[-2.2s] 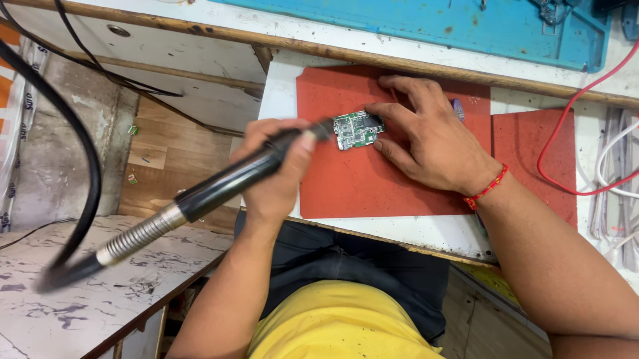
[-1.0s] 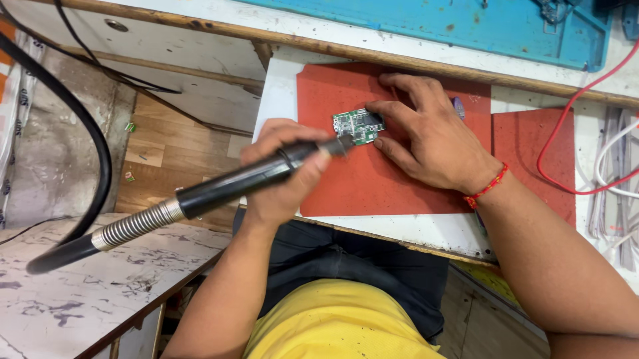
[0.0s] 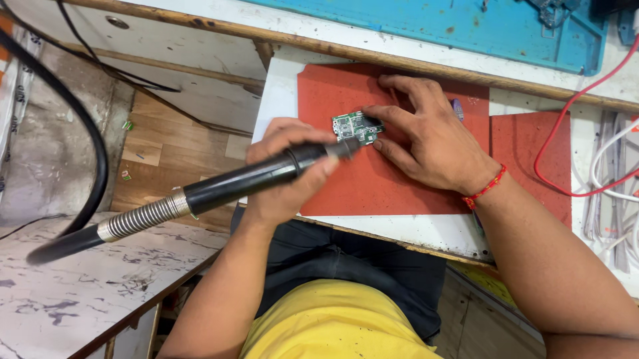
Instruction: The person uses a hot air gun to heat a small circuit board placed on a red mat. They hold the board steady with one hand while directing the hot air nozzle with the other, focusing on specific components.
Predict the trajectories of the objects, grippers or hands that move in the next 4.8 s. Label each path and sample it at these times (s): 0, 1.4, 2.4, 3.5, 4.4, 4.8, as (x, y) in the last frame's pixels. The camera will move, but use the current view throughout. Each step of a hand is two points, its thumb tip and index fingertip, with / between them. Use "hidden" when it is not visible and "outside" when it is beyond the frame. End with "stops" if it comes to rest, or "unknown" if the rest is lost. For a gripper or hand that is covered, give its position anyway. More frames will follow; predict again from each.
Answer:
black hot air gun: (243, 182) (259, 185) (242, 179) (229, 176) (244, 187) (235, 177)
left hand: (336, 163)/(327, 145) (348, 172)/(338, 146) (331, 162)/(324, 142) (307, 133)/(296, 121) (336, 160)/(325, 138) (324, 143)/(313, 126)

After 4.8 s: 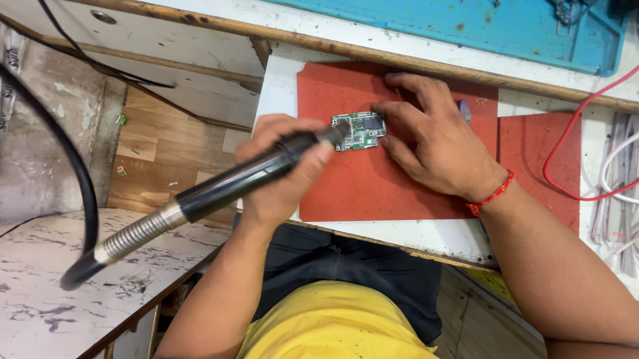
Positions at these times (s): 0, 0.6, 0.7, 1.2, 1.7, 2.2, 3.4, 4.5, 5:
black hot air gun: (235, 182) (250, 192) (234, 181) (237, 185) (251, 188) (256, 190) (252, 195) (233, 182) (230, 185)
small green circuit board: (358, 131) (360, 136) (360, 140) (362, 135) (361, 138) (362, 130) (371, 124) (372, 131) (370, 131)
left hand: (329, 146)/(317, 128) (348, 167)/(336, 140) (327, 147)/(315, 124) (334, 150)/(321, 126) (349, 166)/(337, 136) (353, 175)/(342, 146) (352, 175)/(338, 144) (326, 148)/(315, 130) (326, 153)/(315, 134)

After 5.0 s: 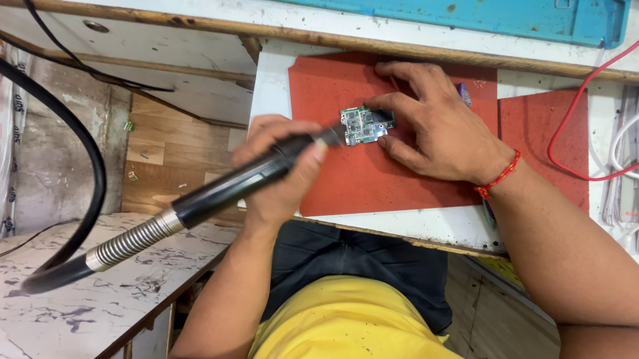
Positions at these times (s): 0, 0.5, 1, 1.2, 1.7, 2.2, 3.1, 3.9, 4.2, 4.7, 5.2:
black hot air gun: (230, 187) (235, 187) (241, 187) (255, 192) (247, 191) (252, 195) (239, 189) (257, 196) (247, 189) (239, 185) (234, 184)
small green circuit board: (366, 125) (367, 126) (367, 124) (369, 123) (368, 124) (367, 124) (362, 126) (355, 131) stops
left hand: (321, 149)/(309, 132) (327, 151)/(319, 132) (333, 152)/(320, 136) (347, 172)/(336, 147) (344, 167)/(332, 141) (346, 171)/(334, 144) (321, 134)/(303, 117) (353, 169)/(338, 142) (338, 151)/(321, 129) (322, 137)/(306, 118) (317, 139)/(301, 120)

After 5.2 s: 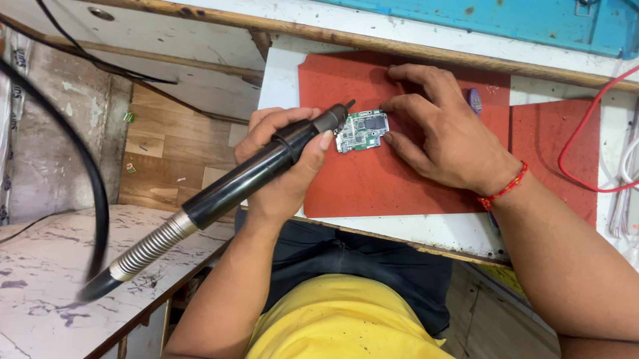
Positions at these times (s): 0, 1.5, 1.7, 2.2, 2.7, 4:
black hot air gun: (238, 182) (250, 185) (250, 182) (235, 190) (234, 184) (251, 188)
small green circuit board: (361, 131) (364, 131) (363, 133) (369, 121) stops
left hand: (325, 139)/(309, 119) (347, 155)/(334, 128) (339, 141)/(323, 117) (321, 133)/(304, 114) (332, 153)/(322, 133) (351, 171)/(339, 145)
right hand: (389, 139)/(384, 105) (393, 139)/(385, 105) (392, 140)/(383, 105) (396, 128)/(394, 92) (386, 145)/(382, 102) (398, 143)/(380, 101)

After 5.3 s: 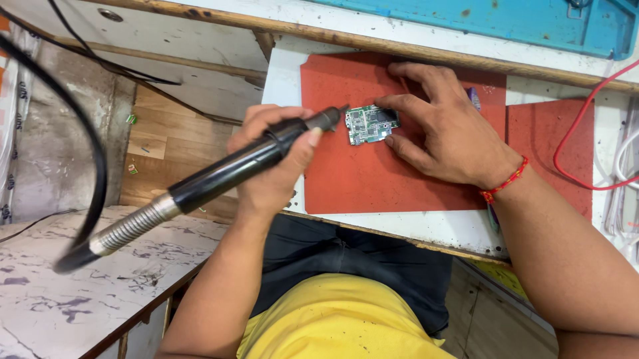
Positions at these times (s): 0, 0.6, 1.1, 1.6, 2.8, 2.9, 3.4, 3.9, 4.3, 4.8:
black hot air gun: (226, 173) (239, 178) (244, 180) (238, 179) (242, 177) (233, 174) (236, 173) (234, 171) (240, 174) (243, 174)
left hand: (317, 132)/(304, 115) (341, 160)/(331, 133) (344, 168)/(335, 140) (339, 165)/(331, 138) (341, 161)/(332, 139) (328, 144)/(317, 125) (333, 150)/(322, 129) (327, 145)/(316, 124) (339, 165)/(332, 139) (336, 158)/(326, 135)

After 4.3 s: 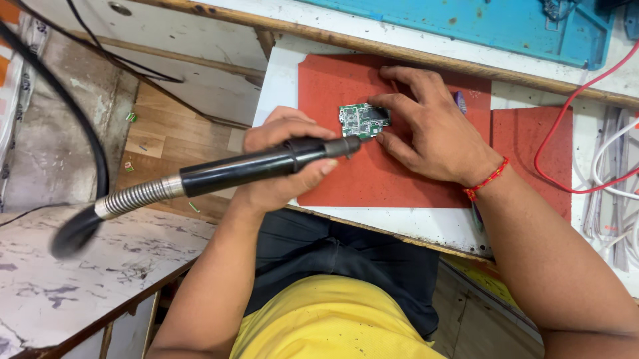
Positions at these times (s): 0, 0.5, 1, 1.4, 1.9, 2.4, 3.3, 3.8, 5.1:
black hot air gun: (240, 170) (242, 169) (243, 171) (225, 163) (226, 162) (213, 158) (223, 170) (237, 169) (229, 166)
small green circuit board: (363, 120) (365, 121) (365, 120) (363, 122) (362, 124) (361, 119) (357, 133) (361, 127) (362, 133)
left hand: (335, 164)/(328, 138) (332, 157)/(323, 134) (336, 158)/(326, 134) (306, 128)/(294, 111) (314, 129)/(302, 111) (321, 147)/(312, 120) (313, 144)/(305, 124) (328, 151)/(320, 128) (327, 153)/(318, 130)
right hand: (385, 138)/(373, 100) (386, 139)/(375, 101) (387, 139)/(374, 100) (385, 140)/(372, 101) (384, 141)/(370, 102) (385, 143)/(378, 99) (377, 152)/(369, 113) (381, 147)/(373, 109) (383, 152)/(374, 113)

